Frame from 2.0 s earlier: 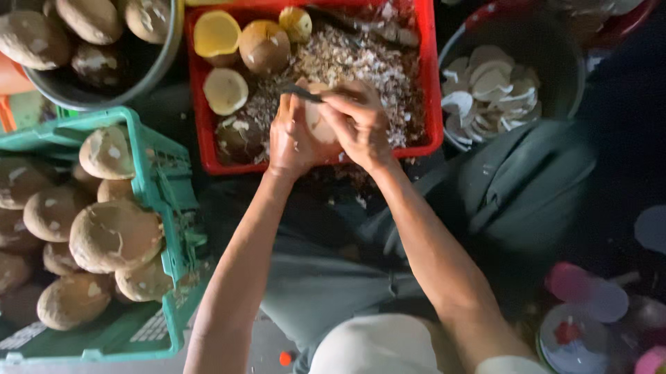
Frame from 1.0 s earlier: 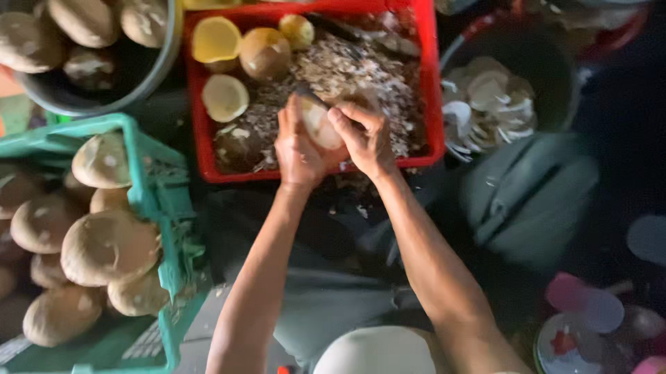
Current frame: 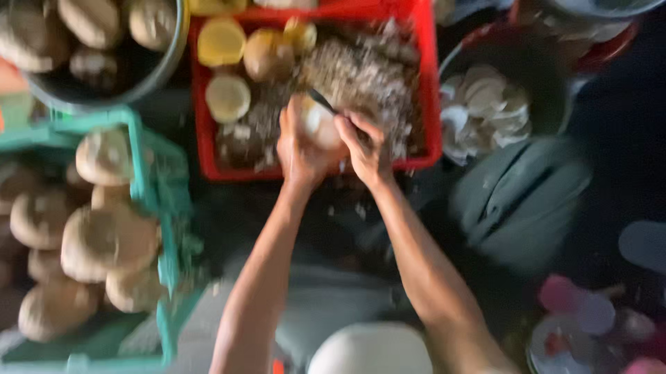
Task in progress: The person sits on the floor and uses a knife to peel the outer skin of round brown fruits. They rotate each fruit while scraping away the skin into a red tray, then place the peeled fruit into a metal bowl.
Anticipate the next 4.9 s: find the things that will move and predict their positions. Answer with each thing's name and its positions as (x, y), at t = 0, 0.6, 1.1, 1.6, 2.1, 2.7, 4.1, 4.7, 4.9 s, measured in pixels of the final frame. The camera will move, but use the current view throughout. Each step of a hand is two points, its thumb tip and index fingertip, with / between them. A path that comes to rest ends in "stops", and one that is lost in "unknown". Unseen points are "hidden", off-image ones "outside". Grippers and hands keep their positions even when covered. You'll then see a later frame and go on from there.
small dark peeling knife: (330, 108) (346, 102) (306, 103) (312, 104) (319, 98) hidden hidden (336, 97) (311, 116)
left hand: (349, 135)/(298, 91) (347, 138)/(302, 96) (345, 134)/(313, 102) (346, 132)/(310, 104) (345, 130)/(316, 104) (338, 127)/(309, 95) (340, 135)/(313, 101) (334, 151)/(299, 81) (345, 140)/(308, 94)
right hand: (349, 112)/(342, 116) (359, 110)/(351, 111) (322, 99)/(324, 103) (330, 108)/(330, 108) (333, 103)/(332, 105) (338, 102)/(337, 101) (331, 111)/(329, 109) (349, 110)/(340, 116) (333, 120)/(334, 117)

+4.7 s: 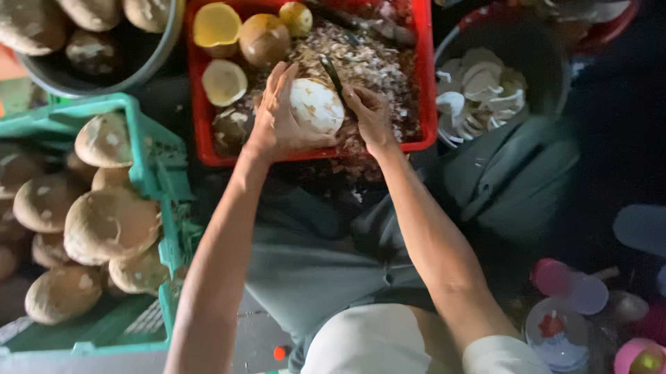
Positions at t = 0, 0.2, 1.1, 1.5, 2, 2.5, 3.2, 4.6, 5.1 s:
small dark peeling knife: (335, 80) (309, 99) (340, 77) (326, 80) (326, 74) (326, 69) (344, 66) hidden hidden
left hand: (333, 135)/(297, 64) (344, 124)/(306, 77) (328, 124)/(287, 60) (332, 120)/(308, 83) (336, 122)/(301, 82) (325, 120)/(298, 101) (340, 127)/(286, 68) (336, 117)/(296, 88) (343, 122)/(304, 93)
right hand: (348, 93)/(339, 99) (332, 103)/(333, 100) (353, 84)/(346, 88) (323, 88)/(325, 89) (336, 86)/(332, 84) (331, 89)/(332, 83) (356, 81)/(349, 79) (330, 91)/(331, 83) (336, 77)/(336, 81)

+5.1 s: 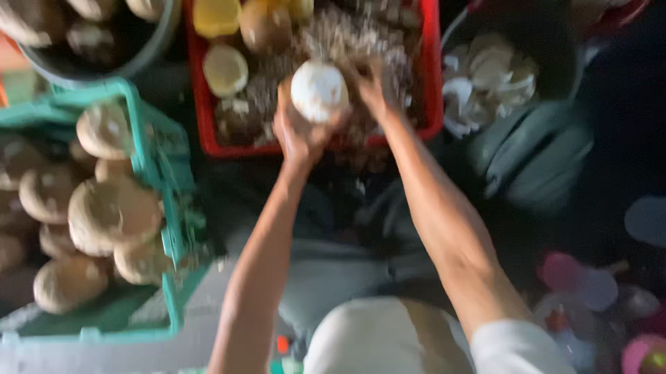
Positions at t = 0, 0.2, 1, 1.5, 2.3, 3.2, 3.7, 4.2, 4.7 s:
small dark peeling knife: hidden (350, 44) (322, 61) (304, 71) (348, 56) (321, 52) (329, 51) (326, 49) (337, 61)
left hand: (345, 108)/(304, 79) (343, 112)/(293, 89) (342, 103)/(300, 75) (344, 95)/(308, 69) (345, 127)/(287, 62) (341, 116)/(295, 61) (340, 107)/(292, 60) (339, 114)/(295, 60) (338, 113)/(282, 50)
right hand: (337, 62)/(338, 66) (361, 58)/(354, 57) (328, 88)/(329, 82) (322, 71)/(324, 67) (359, 69)/(354, 69) (327, 68)/(327, 72) (338, 68)/(338, 59) (332, 70)/(328, 74) (352, 65)/(345, 61)

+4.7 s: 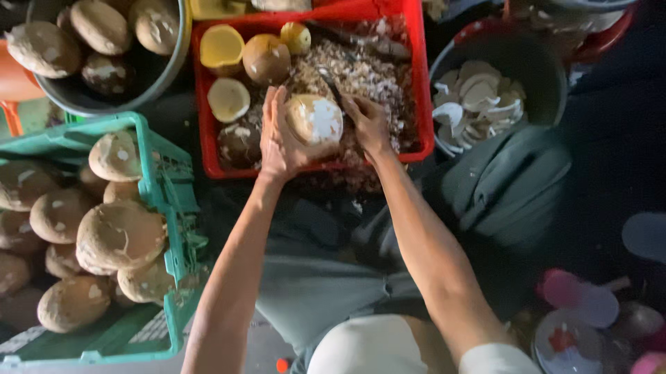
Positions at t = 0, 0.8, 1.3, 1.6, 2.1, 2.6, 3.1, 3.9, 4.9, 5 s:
small dark peeling knife: (335, 91) (312, 104) (339, 101) (326, 97) (335, 96) hidden hidden hidden (345, 100) (315, 103)
left hand: (335, 140)/(283, 85) (336, 126)/(298, 88) (334, 142)/(297, 89) (334, 142)/(266, 81) (329, 155)/(294, 97) (338, 137)/(310, 87) (337, 132)/(304, 89) (340, 136)/(299, 92) (344, 133)/(285, 85) (339, 129)/(299, 97)
right hand: (348, 95)/(342, 92) (332, 105)/(332, 98) (341, 101)/(335, 99) (340, 108)/(335, 108) (342, 105)/(337, 103) (322, 101)/(322, 102) (329, 103)/(329, 98) (336, 102)/(334, 102) (348, 103)/(342, 99) (326, 111)/(326, 106)

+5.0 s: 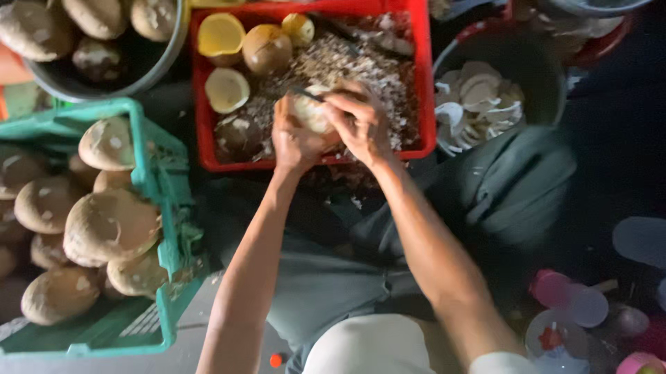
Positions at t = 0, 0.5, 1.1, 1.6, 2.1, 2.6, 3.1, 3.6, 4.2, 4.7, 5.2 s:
small dark peeling knife: (315, 99) (331, 84) (348, 68) (343, 75) (337, 82) (332, 89) (339, 85) (346, 82) (317, 100) (308, 103) (319, 96)
left hand: (339, 126)/(299, 91) (336, 119)/(300, 82) (332, 151)/(304, 87) (339, 125)/(307, 84) (329, 120)/(299, 80) (331, 133)/(303, 83) (332, 136)/(291, 83) (339, 143)/(286, 81) (340, 131)/(310, 101) (342, 132)/(315, 93) (340, 127)/(296, 89)
right hand: (326, 107)/(326, 102) (323, 82)/(324, 75) (358, 82)/(352, 80) (314, 101)/(312, 94) (324, 107)/(322, 99) (336, 108)/(328, 103) (334, 102)/(329, 100) (357, 92)/(355, 84) (326, 97)/(326, 102) (326, 101)/(325, 102) (334, 101)/(332, 101)

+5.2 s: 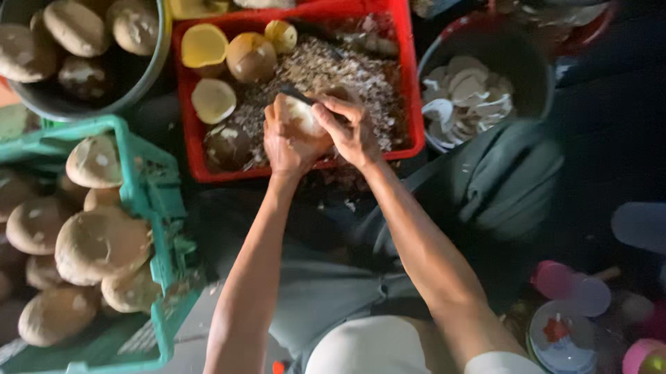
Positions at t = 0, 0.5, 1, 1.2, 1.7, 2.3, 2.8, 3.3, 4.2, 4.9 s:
partly peeled white coconut: (303, 121) (303, 119) (304, 116) (306, 115) (305, 134) (307, 126) (305, 125) stops
small dark peeling knife: (306, 100) (315, 100) (319, 93) (320, 91) (324, 89) (298, 87) (307, 86) (310, 84) hidden (337, 80)
left hand: (329, 130)/(282, 94) (330, 132)/(276, 93) (325, 125)/(278, 89) (324, 118)/(282, 92) (320, 155)/(296, 91) (327, 140)/(286, 94) (328, 136)/(283, 93) (326, 123)/(278, 95) (328, 134)/(281, 93) (308, 156)/(292, 91)
right hand: (321, 104)/(319, 104) (326, 113)/(319, 107) (311, 99)/(313, 91) (329, 104)/(323, 100) (331, 104)/(327, 101) (303, 100)/(304, 103) (316, 102)/(314, 102) (321, 103)/(319, 103) (330, 111)/(327, 106) (342, 94)/(340, 93)

